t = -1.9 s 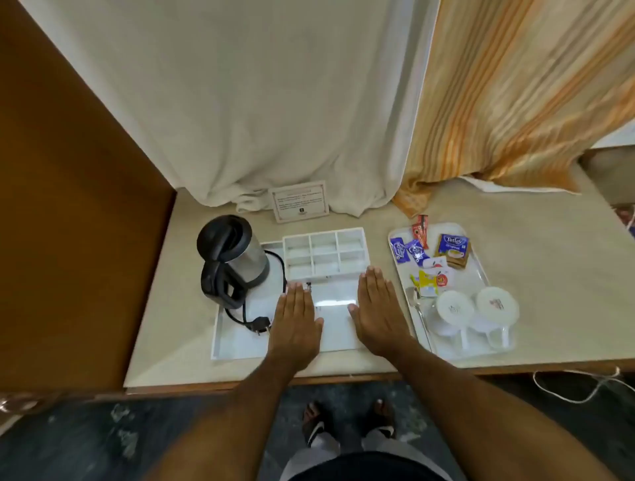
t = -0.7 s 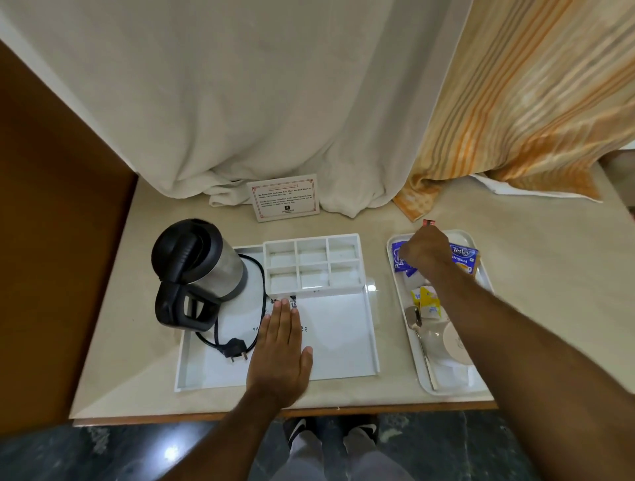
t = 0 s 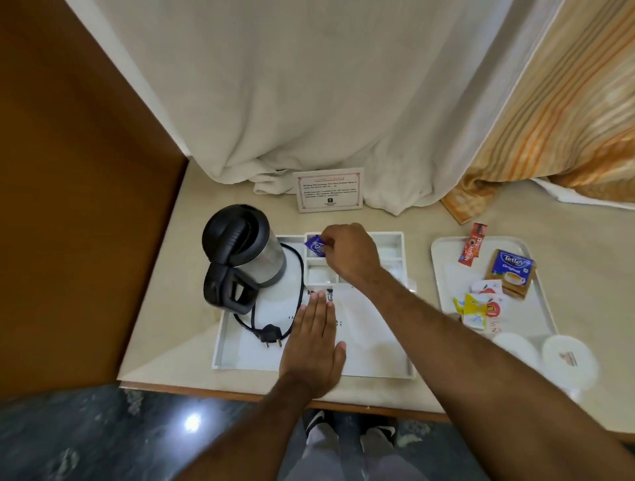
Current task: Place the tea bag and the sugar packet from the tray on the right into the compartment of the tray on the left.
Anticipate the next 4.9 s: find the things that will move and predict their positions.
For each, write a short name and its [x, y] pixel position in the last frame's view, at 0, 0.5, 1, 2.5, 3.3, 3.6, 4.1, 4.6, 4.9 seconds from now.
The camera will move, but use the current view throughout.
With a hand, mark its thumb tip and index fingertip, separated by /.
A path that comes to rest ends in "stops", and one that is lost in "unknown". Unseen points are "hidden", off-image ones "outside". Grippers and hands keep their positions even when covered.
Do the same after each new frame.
red coffee sachets: [472, 244] [465, 259] [423, 211] [354, 245] stops
Tetley tea bags: [512, 272] [512, 272] [512, 272] [502, 270] [391, 230] [378, 237] [391, 244] stops
white and red sugar packets: [489, 299] [489, 299] [489, 299] [489, 299] [489, 299] [489, 299] [489, 299] [503, 298] [430, 243]
right hand: [329, 248]/[323, 245] [474, 234]/[488, 223] [423, 208]/[426, 205] [509, 285]/[510, 267] [393, 240]/[398, 235] [383, 253]/[390, 240] [485, 295]/[481, 272] [506, 297]/[509, 285] [430, 249]/[428, 237]

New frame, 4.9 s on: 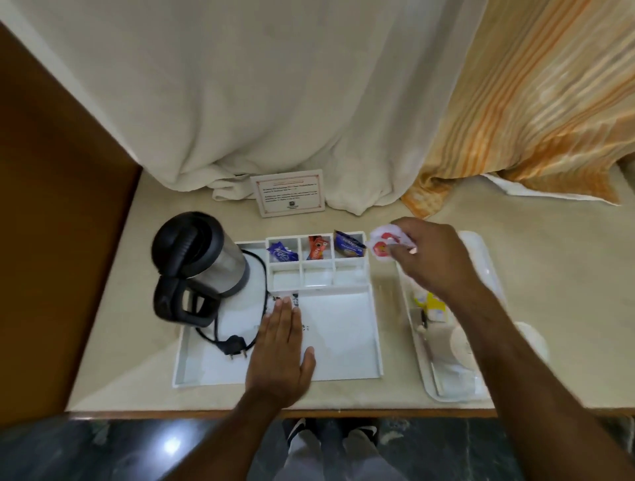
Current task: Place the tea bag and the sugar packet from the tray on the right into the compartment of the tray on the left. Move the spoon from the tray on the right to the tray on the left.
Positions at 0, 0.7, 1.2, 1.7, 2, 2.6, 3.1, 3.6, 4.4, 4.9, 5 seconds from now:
white and red sugar packets: [388, 241] [312, 273] [318, 275] stops
yellow sweetener packets: [435, 304] [435, 304] [435, 304] [422, 303] [375, 264] [286, 274] stops
metal spoon: [429, 341] [429, 341] [429, 341] [429, 341] [429, 341] [429, 341] [428, 349] [358, 330] stops
white cup with dark logo: [454, 345] [454, 345] [454, 345] [454, 345] [454, 345] [454, 345] [454, 345] [454, 345] [454, 345] [501, 360] [490, 358]
white cup with red logo: [532, 342] [532, 342] [532, 342] [532, 342] [532, 342] [532, 342] [532, 342] [532, 342] [532, 342] [508, 344] [504, 343]
left hand: [311, 348]/[294, 306] [312, 348]/[295, 305] [312, 352]/[296, 307] [311, 351]/[294, 307] [312, 350]/[295, 305] [312, 350]/[294, 306] [312, 350]/[296, 306] [311, 349]/[295, 306] [311, 350]/[293, 311] [510, 377]/[468, 310] [496, 368]/[467, 311]
right hand: [388, 247]/[387, 235] [325, 271]/[315, 262] [420, 260]/[418, 239] [430, 313]/[418, 301] [370, 282]/[375, 270] [307, 260]/[300, 244] [431, 322]/[420, 316] [360, 296]/[356, 297] [442, 327]/[445, 312] [495, 366]/[516, 309] [489, 359]/[501, 312]

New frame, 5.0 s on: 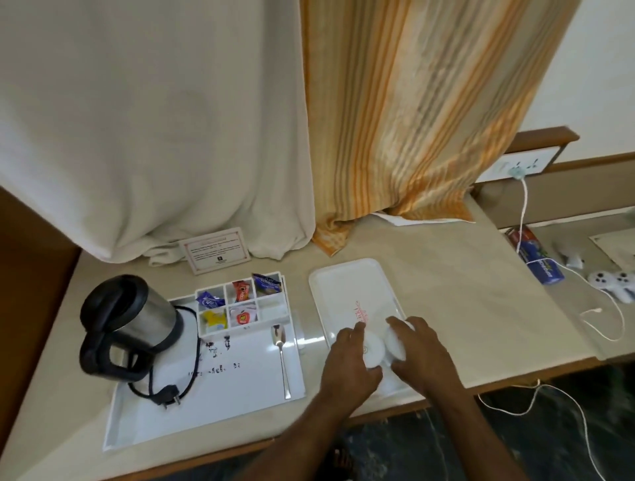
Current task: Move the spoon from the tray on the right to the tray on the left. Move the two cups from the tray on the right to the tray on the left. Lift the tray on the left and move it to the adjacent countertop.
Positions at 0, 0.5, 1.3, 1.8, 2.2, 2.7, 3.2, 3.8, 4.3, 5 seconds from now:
small blue creamer sachets: [210, 300] [210, 300] [210, 300] [210, 300] [207, 302] [104, 344] outside outside hidden outside
red coffee sachets: [241, 291] [241, 291] [241, 291] [241, 291] [239, 292] [144, 313] outside outside hidden outside
Tetley tea bags: [267, 284] [267, 284] [267, 284] [267, 284] [263, 283] [171, 290] outside outside hidden outside
white and red sugar packets: [243, 314] [243, 314] [243, 314] [243, 314] [242, 316] [159, 340] outside outside outside outside
yellow sweetener packets: [214, 319] [214, 319] [214, 319] [214, 319] [212, 322] [124, 365] outside outside hidden outside
metal spoon: [283, 359] [283, 359] [283, 359] [283, 359] [285, 359] [233, 360] outside outside outside outside
white cup with dark logo: [370, 349] [208, 362] [207, 364] [207, 364] [209, 367] [139, 419] outside outside hidden outside
white cup with red logo: [397, 341] [248, 355] [249, 353] [249, 353] [252, 354] [189, 375] outside outside hidden outside
white tray with compartments: [203, 362] [203, 362] [203, 362] [212, 354] [211, 358] [139, 415] outside outside hidden outside
steel and black electric kettle: [129, 324] [129, 324] [129, 324] [129, 324] [126, 326] outside outside hidden hidden hidden
left hand: [387, 361]/[362, 319] [227, 382]/[218, 349] [141, 400]/[149, 383] [118, 383]/[123, 386] [122, 394]/[120, 397] outside outside unknown
right hand: [387, 357]/[390, 316] [248, 378]/[249, 329] [278, 335]/[283, 316] [293, 324]/[291, 333] [291, 320]/[289, 329] [229, 319]/[232, 331] [26, 478]/outside outside outside outside

